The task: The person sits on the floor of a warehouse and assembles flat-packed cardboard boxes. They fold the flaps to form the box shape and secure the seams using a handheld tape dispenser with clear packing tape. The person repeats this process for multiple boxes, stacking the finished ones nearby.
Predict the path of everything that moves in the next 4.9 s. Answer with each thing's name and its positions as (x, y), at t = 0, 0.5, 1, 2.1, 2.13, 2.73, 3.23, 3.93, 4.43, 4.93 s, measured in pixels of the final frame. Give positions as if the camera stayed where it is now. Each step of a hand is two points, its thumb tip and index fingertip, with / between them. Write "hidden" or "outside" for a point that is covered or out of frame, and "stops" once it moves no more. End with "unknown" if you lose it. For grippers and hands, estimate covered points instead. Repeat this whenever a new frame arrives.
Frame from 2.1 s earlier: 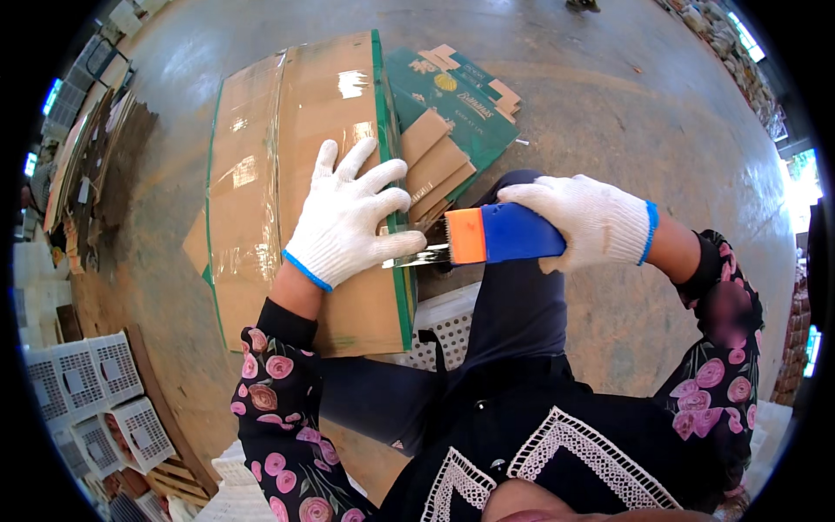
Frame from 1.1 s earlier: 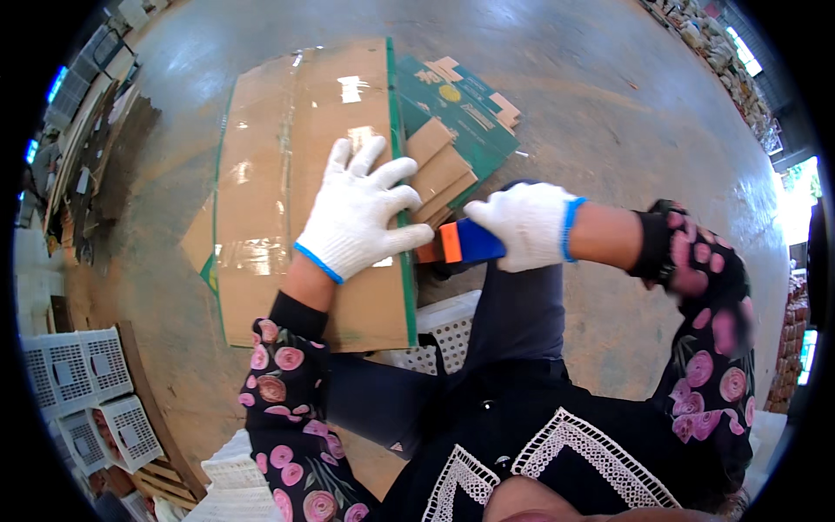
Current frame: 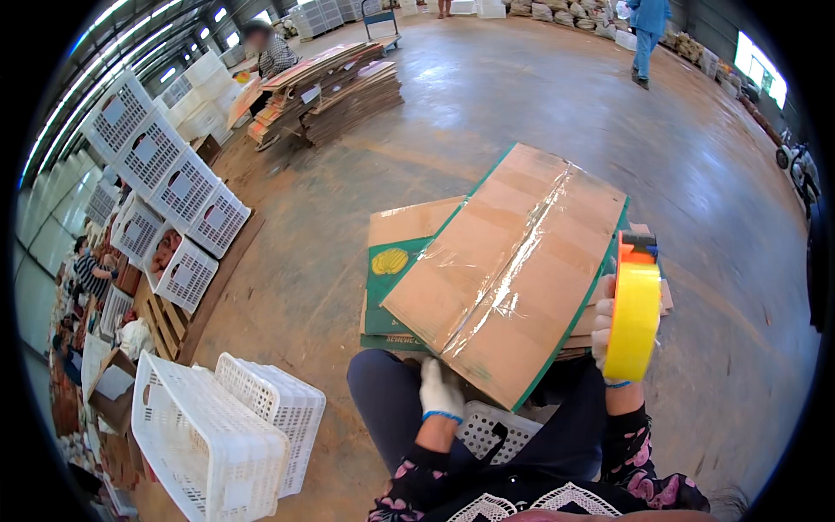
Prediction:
blue and orange tape dispenser with yellowish tape roll: (633, 311) (602, 271) (699, 308) (648, 314) (646, 313) (620, 322) (623, 290) (600, 304) (626, 290) (707, 390)
green and brown cardboard banana box: (509, 271) (528, 275) (503, 206) (274, 327) (269, 327) (241, 288) (278, 254) stops
green and brown cardboard banana box marked 47: (402, 248) (402, 248) (402, 248) (402, 248) (402, 248) (402, 248) (402, 248) (489, 264) (475, 267) (497, 342)
left hand: (427, 360)/(434, 348) (468, 363)/(490, 353) (422, 306)/(441, 266) (242, 334)/(235, 313) (237, 324)/(233, 303) (182, 205)/(185, 202) (351, 307)/(344, 306) (357, 320)/(349, 319) (333, 294)/(331, 300) (309, 362)/(308, 367)
right hand: (650, 304)/(617, 288) (648, 279)/(630, 263) (720, 320)/(698, 286) (674, 320)/(657, 300) (675, 322)/(660, 302) (655, 321)/(634, 307) (651, 283)/(638, 275) (614, 288)/(611, 290) (651, 278)/(642, 281) (725, 379)/(722, 349)

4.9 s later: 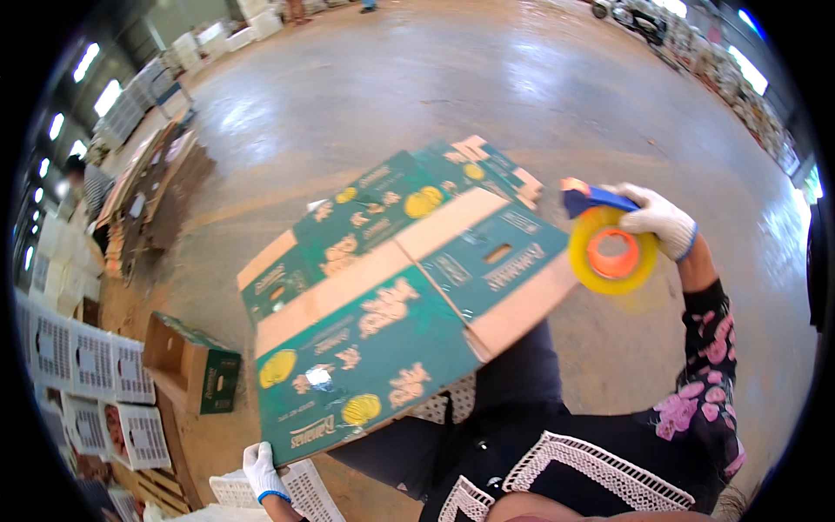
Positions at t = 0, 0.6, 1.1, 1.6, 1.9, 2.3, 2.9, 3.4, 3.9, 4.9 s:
blue and orange tape dispenser with yellowish tape roll: (608, 241) (371, 311) (371, 298) (337, 323) (380, 304) (398, 306) (399, 303) (399, 298) (410, 282) (418, 267)
green and brown cardboard banana box marked 47: (398, 320) (357, 274) (357, 274) (357, 274) (357, 274) (357, 274) (349, 278) (349, 279) (336, 286) (337, 276)
left hand: (261, 441)/(264, 445) (305, 333)/(338, 320) (286, 334)/(327, 329) (297, 343)/(307, 348) (234, 400)/(239, 398) (262, 388)/(268, 393) (284, 388)/(291, 387) (293, 388)/(295, 386) (283, 382)/(283, 375) (298, 391)/(310, 395)
right hand: (619, 221)/(597, 196) (411, 327)/(356, 279) (411, 318)/(354, 270) (374, 337)/(329, 298) (403, 314)/(373, 280) (422, 313)/(394, 282) (425, 312)/(393, 282) (424, 307)/(394, 277) (428, 291)/(408, 259) (437, 275)/(412, 249)

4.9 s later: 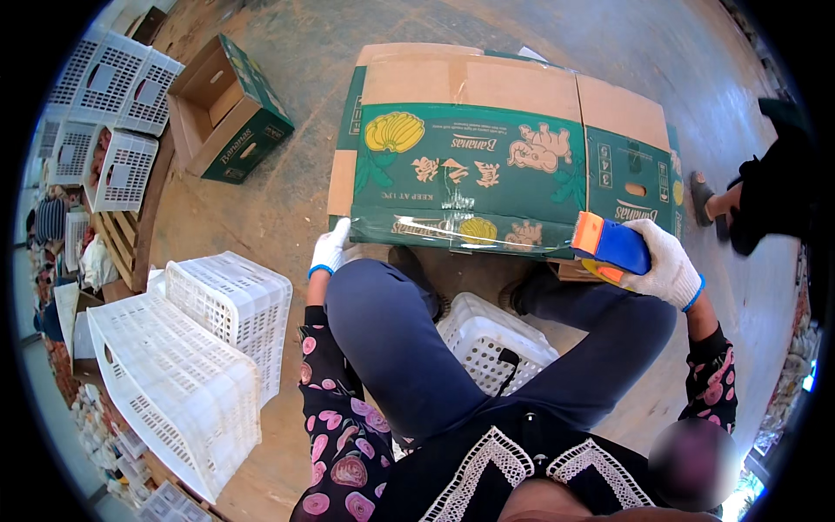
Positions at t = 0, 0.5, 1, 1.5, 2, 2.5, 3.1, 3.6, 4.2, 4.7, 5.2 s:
blue and orange tape dispenser with yellowish tape roll: (611, 247) (609, 248) (605, 244) (604, 239) (611, 229) (666, 250) (635, 271) (678, 234) (625, 241) (599, 217) hidden
green and brown cardboard banana box marked 47: (511, 157) (510, 158) (505, 156) (503, 154) (525, 163) (563, 198) (500, 206) (478, 197) (489, 173) (501, 166) hidden
left hand: (335, 223)/(343, 233) (322, 218)/(325, 218) (342, 214)/(343, 219) (333, 226)/(336, 221) (346, 185)/(349, 200) (245, 154)/(258, 159) (191, 244)/(205, 248) (189, 261)/(199, 264) (264, 253)/(250, 231) (531, 173)/(557, 139) unknown
right hand: (620, 275)/(622, 226) (622, 281)/(625, 233) (614, 268)/(621, 226) (619, 264)/(622, 220) (629, 260)/(627, 213) (673, 284)/(685, 229) (653, 300)/(650, 253) (690, 265)/(688, 220) (644, 262)/(634, 225) (607, 230)/(601, 194) unknown

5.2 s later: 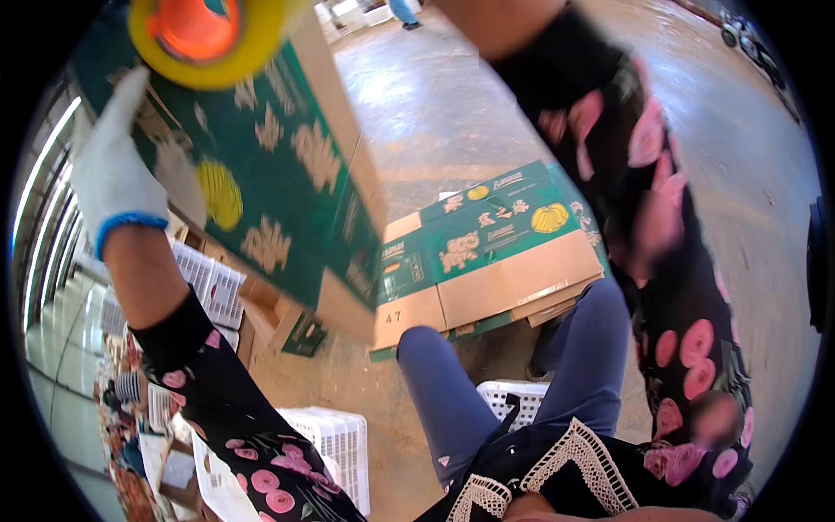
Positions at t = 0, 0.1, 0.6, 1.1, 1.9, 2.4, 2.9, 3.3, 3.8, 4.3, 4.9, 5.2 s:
blue and orange tape dispenser with yellowish tape roll: (202, 29) (124, 65) (249, 329) (318, 368) (372, 339) (355, 418) (347, 420) (537, 314) (648, 384) (703, 381) (669, 382) (670, 383)
green and brown cardboard banana box marked 47: (254, 163) (250, 164) (353, 336) (397, 321) (469, 258) (445, 307) (441, 307) (458, 335) (485, 334) (497, 334) (484, 325) (531, 333)
left hand: (151, 102)/(137, 80) (105, 132)/(97, 114) (255, 355)/(249, 346) (302, 399)/(308, 393) (385, 368)/(388, 359) (366, 442)/(369, 431) (347, 425)/(351, 416) (325, 430)/(335, 421) (314, 407)/(326, 400) (307, 398)/(319, 394) (303, 398)/(308, 398) (497, 379)/(487, 349)
right hand: (220, 70)/(258, 3) (158, 122)/(190, 43) (227, 362)/(229, 321) (305, 391)/(300, 362) (354, 361)/(352, 337) (337, 447)/(330, 418) (340, 437)/(331, 407) (590, 327)/(541, 287) (680, 410)/(657, 360) (722, 404)/(711, 362) (693, 398)/(678, 363) (693, 395)/(679, 363)

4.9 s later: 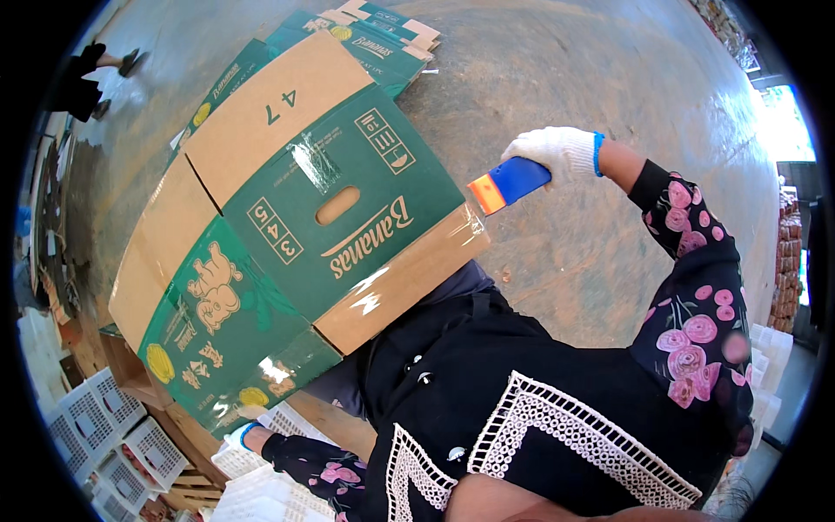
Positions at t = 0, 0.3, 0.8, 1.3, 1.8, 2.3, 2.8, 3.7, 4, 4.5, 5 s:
blue and orange tape dispenser with yellowish tape roll: (509, 185) (511, 186) (514, 188) (495, 196) (514, 108) (310, 99) (303, 126) (291, 81) (168, 12) (67, 168) (161, 193)
green and brown cardboard banana box marked 47: (287, 235) (300, 225) (286, 228) (285, 229) (269, 240) (255, 264) (257, 278) (196, 300) (79, 282) (103, 288) (160, 255)
left hand: (211, 430)/(217, 424) (298, 297)/(266, 275) (473, 223)/(446, 198) (461, 214)/(436, 203) (495, 244)/(473, 238) (353, 229)/(341, 194) (170, 330)/(152, 328) (99, 276)/(92, 280) unknown
right hand: (551, 190)/(509, 161) (550, 187)/(511, 161) (549, 189)/(513, 162) (521, 182)/(495, 169) (525, 125)/(534, 100) (355, 77)/(323, 83) (336, 102)/(310, 107) (342, 54)/(298, 60) outside unknown

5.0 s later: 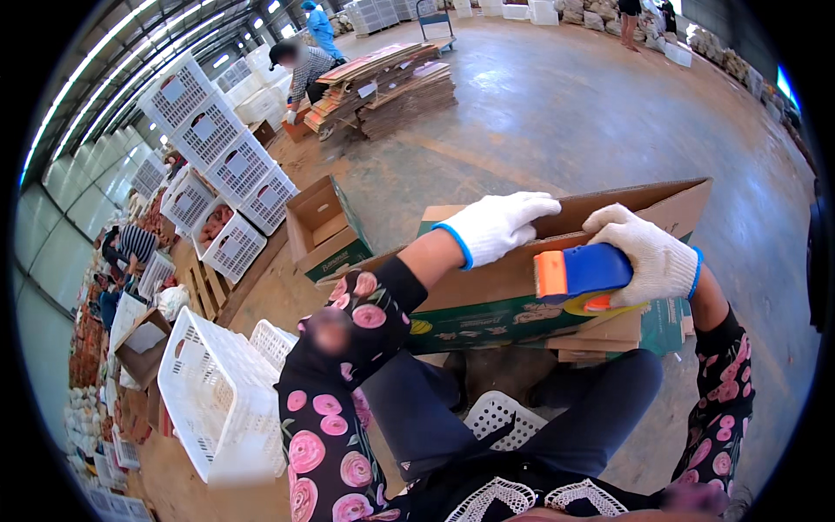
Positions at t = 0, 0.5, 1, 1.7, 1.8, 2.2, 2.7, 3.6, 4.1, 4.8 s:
blue and orange tape dispenser with yellowish tape roll: (583, 277) (580, 321) (615, 400) (611, 426) (637, 408) (730, 245) (613, 262) (592, 83) (572, 205) (490, 207)
green and brown cardboard banana box marked 47: (509, 274) (531, 265) (528, 271) (538, 274) (526, 271) (536, 263) (526, 261) (545, 254) (522, 270) (515, 269)
left hand: (535, 236)/(554, 211) (507, 208)/(491, 196) (400, 171)/(379, 171) (396, 207)/(384, 196) (389, 206)/(376, 195) (417, 200)/(403, 200) (408, 274)/(415, 268) (475, 309)/(465, 283) (501, 266)/(484, 215) (466, 252)/(458, 231)
right hand: (612, 304)/(597, 251) (613, 350)/(603, 298) (640, 423)/(638, 377) (631, 453)/(630, 398) (655, 445)/(650, 377) (748, 257)/(745, 201) (614, 255)/(622, 238) (591, 69)/(596, 69) (570, 192)/(575, 176) (490, 206)/(499, 178)

